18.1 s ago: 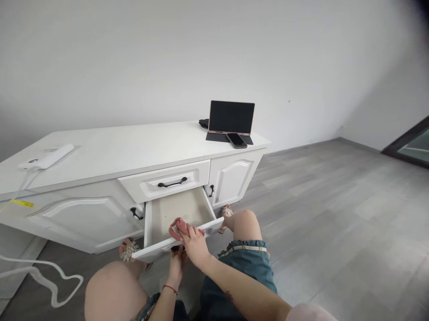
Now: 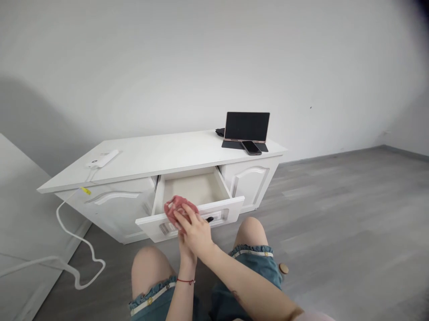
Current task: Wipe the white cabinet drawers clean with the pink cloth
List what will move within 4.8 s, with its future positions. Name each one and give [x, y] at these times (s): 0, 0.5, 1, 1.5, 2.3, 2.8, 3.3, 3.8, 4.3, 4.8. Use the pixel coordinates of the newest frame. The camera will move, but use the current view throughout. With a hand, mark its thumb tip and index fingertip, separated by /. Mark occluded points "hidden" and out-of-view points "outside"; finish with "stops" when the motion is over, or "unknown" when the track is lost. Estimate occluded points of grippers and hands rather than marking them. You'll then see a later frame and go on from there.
pink cloth: [178, 210] [236, 203] [225, 217] [218, 227] [183, 237] [148, 248] [193, 223] [229, 210] [234, 219] [230, 231]
right hand: [181, 225]/[174, 211] [237, 217]/[232, 207] [228, 227]/[220, 221] [214, 229]/[220, 225] unknown

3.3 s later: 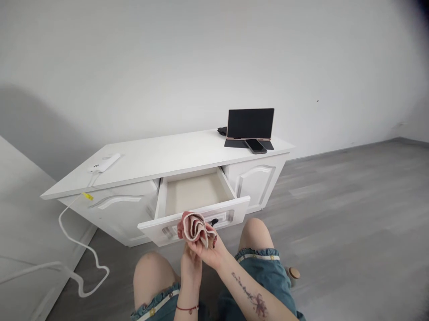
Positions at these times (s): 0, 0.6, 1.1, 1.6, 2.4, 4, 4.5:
pink cloth: [196, 229] [235, 214] [240, 222] [236, 237] [206, 219] [212, 215] [206, 215]
left hand: [191, 238]/[192, 233] [197, 229]/[196, 231] [199, 228]/[197, 230] [198, 229]/[196, 233] [196, 231]/[193, 229] [197, 227]/[195, 230] [194, 227]/[194, 225]
right hand: [200, 223]/[197, 226] [238, 212]/[233, 213] [244, 221]/[242, 217] [238, 230]/[234, 222] [204, 234]/[200, 230] [211, 231]/[208, 233] [201, 238]/[203, 234]

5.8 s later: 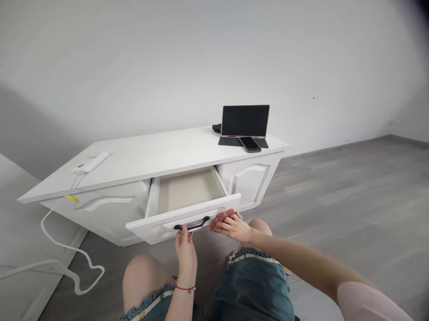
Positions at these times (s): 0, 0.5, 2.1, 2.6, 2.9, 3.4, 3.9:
pink cloth: [223, 218] [223, 212] [179, 232] [217, 221] [235, 214] [223, 238] [217, 235]
white drawer with black handle: [188, 218] [190, 218] [190, 213] [188, 211] [188, 208] [184, 200] [184, 188]
left hand: [185, 226]/[185, 232] [184, 226]/[182, 235] [169, 259]/[164, 263] [189, 217]/[186, 223] [187, 216]/[185, 219] [186, 204]/[185, 205] [185, 189]/[183, 189]
right hand: [222, 230]/[214, 228] [223, 224]/[215, 225] [177, 248]/[179, 246] [213, 231]/[214, 231] [229, 219]/[227, 224] [225, 232]/[218, 236] [219, 229]/[212, 233]

